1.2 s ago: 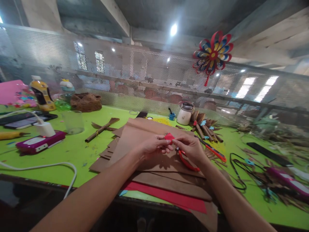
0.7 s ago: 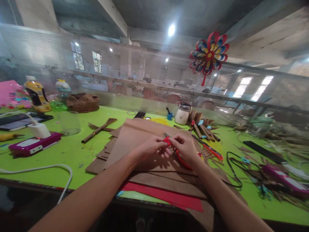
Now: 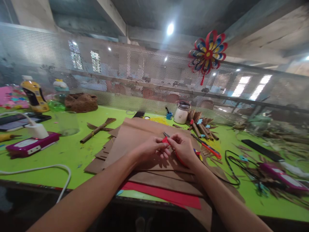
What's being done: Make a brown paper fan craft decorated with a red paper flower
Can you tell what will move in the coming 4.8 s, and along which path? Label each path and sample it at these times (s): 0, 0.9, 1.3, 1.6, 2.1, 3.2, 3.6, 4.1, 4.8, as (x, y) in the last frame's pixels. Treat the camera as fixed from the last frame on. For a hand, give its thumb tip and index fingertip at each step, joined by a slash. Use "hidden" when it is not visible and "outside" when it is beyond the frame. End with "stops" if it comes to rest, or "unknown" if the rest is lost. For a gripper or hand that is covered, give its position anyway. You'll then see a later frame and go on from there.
left hand: (170, 145)/(170, 150) (171, 144)/(171, 150) (171, 146)/(171, 151) (170, 146)/(171, 150) (169, 144)/(170, 149) (166, 141)/(166, 143) (168, 143)/(169, 147) (171, 145)/(171, 149) (171, 146)/(170, 151)
right hand: (168, 139)/(170, 142) (169, 139)/(169, 143) (168, 139)/(169, 143) (167, 139)/(168, 142) (169, 141)/(170, 145) (172, 140)/(169, 134) (172, 144)/(169, 143) (170, 141)/(171, 141) (168, 143)/(170, 142)

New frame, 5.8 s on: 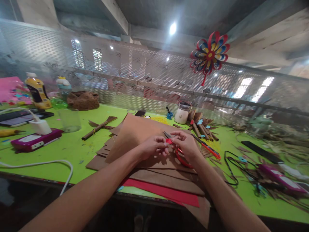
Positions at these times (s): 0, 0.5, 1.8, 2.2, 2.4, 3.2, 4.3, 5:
left hand: (170, 145)/(167, 148) (170, 144)/(168, 147) (169, 143)/(168, 148) (171, 147)/(171, 152) (173, 144)/(172, 151) (174, 145)/(173, 150) (172, 146)/(169, 149) (167, 139)/(171, 145)
right hand: (171, 138)/(171, 135) (173, 144)/(170, 139) (175, 149)/(170, 141) (174, 148)/(173, 147) (173, 144)/(173, 144) (172, 142)/(174, 141) (172, 138)/(169, 142) (172, 138)/(170, 139)

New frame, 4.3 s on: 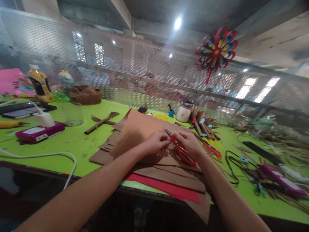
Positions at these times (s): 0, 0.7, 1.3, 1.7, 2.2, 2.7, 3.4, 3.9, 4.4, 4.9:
small red paper flower: (173, 139) (172, 136) (172, 132) (173, 133) (172, 136) (157, 125) (153, 123) (154, 123) (156, 125) (158, 122)
blue glue gun: hidden hidden hidden hidden hidden (179, 138) (181, 141) (188, 126) (181, 129) (180, 131)
left hand: (174, 143)/(171, 146) (170, 136)/(174, 142) (171, 134)/(171, 141) (173, 136)/(171, 143) (175, 141)/(171, 143) (161, 129)/(158, 131) (157, 126)/(154, 129) (157, 126)/(155, 129) (159, 128)/(157, 131) (160, 127)/(159, 129)
right hand: (174, 135)/(171, 140) (175, 136)/(172, 136) (179, 133)/(174, 131) (172, 136)/(171, 139) (172, 137)/(173, 142) (183, 141)/(184, 142) (189, 149)/(188, 149) (196, 132)/(194, 128) (189, 134)/(187, 129) (185, 153)/(179, 141)

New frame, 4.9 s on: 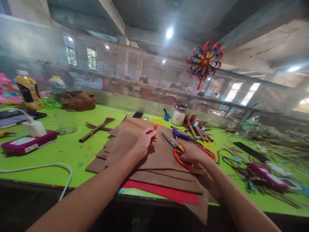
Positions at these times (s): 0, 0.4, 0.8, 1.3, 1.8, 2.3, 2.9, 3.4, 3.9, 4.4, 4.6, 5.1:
small red paper flower: (155, 128) (154, 126) (156, 125) (157, 125) (158, 127) (159, 128) (160, 129) (159, 130) (159, 131) (160, 131) stops
red and yellow scissors: (178, 149) (177, 138) (166, 143) (162, 142) (164, 144) (165, 145) (168, 145) (170, 147) (171, 147) (174, 145) (173, 148) (171, 152)
left hand: (157, 132)/(156, 134) (157, 130)/(156, 133) (159, 129)/(158, 132) (160, 130)/(159, 133) (160, 131)/(160, 134) (160, 132)/(160, 135) (160, 133)/(160, 136) (159, 134)/(160, 136) (159, 134)/(159, 136) (161, 133)/(160, 137) (163, 133)/(162, 137) (164, 133)/(165, 136)
right hand: (182, 157)/(176, 145) (179, 148)/(177, 138) (166, 149)/(166, 145) (164, 146)/(163, 146) (165, 146)/(163, 147) (166, 146)/(163, 149) (168, 147)/(167, 154) (169, 148)/(165, 153) (170, 150)/(169, 158) (171, 148)/(172, 147) (173, 150)/(173, 146) (169, 135)/(166, 137)

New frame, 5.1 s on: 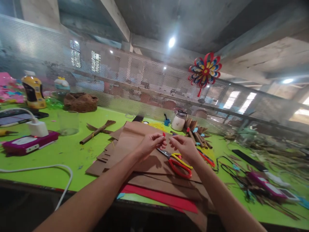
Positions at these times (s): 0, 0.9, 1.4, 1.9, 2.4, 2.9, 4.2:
right hand: (170, 140)/(167, 142) (167, 137)/(164, 144) (168, 139)/(163, 138) (168, 140)/(165, 136) (167, 140)/(166, 141) (166, 141)/(164, 138) (171, 140)/(167, 141)

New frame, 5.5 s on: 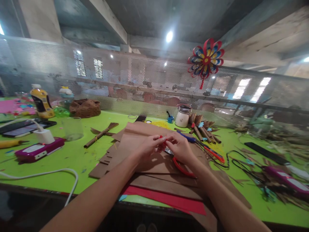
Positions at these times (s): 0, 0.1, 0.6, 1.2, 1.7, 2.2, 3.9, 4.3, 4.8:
small red paper flower: (161, 138) (164, 138) (165, 140) (164, 138) (165, 141) (162, 143) (155, 159) stops
folded brown paper fan with handle: (100, 135) (100, 135) (100, 135) (100, 135) (100, 135) (100, 135) (113, 98) (159, 120) (157, 126)
left hand: (167, 139)/(167, 144) (167, 139)/(168, 143) (166, 140)/(167, 140) (164, 139)/(165, 140) (165, 139)/(166, 142) (164, 139)/(164, 142) (111, 109)/(111, 108) (160, 129)/(158, 128) (158, 135)/(157, 136)
right hand: (166, 142)/(165, 143) (166, 140)/(167, 141) (170, 138)/(169, 138) (173, 134)/(170, 138) (167, 139)/(167, 143) (165, 141)/(165, 144) (171, 146)/(169, 147) (177, 150)/(178, 152) (185, 135)/(185, 140)

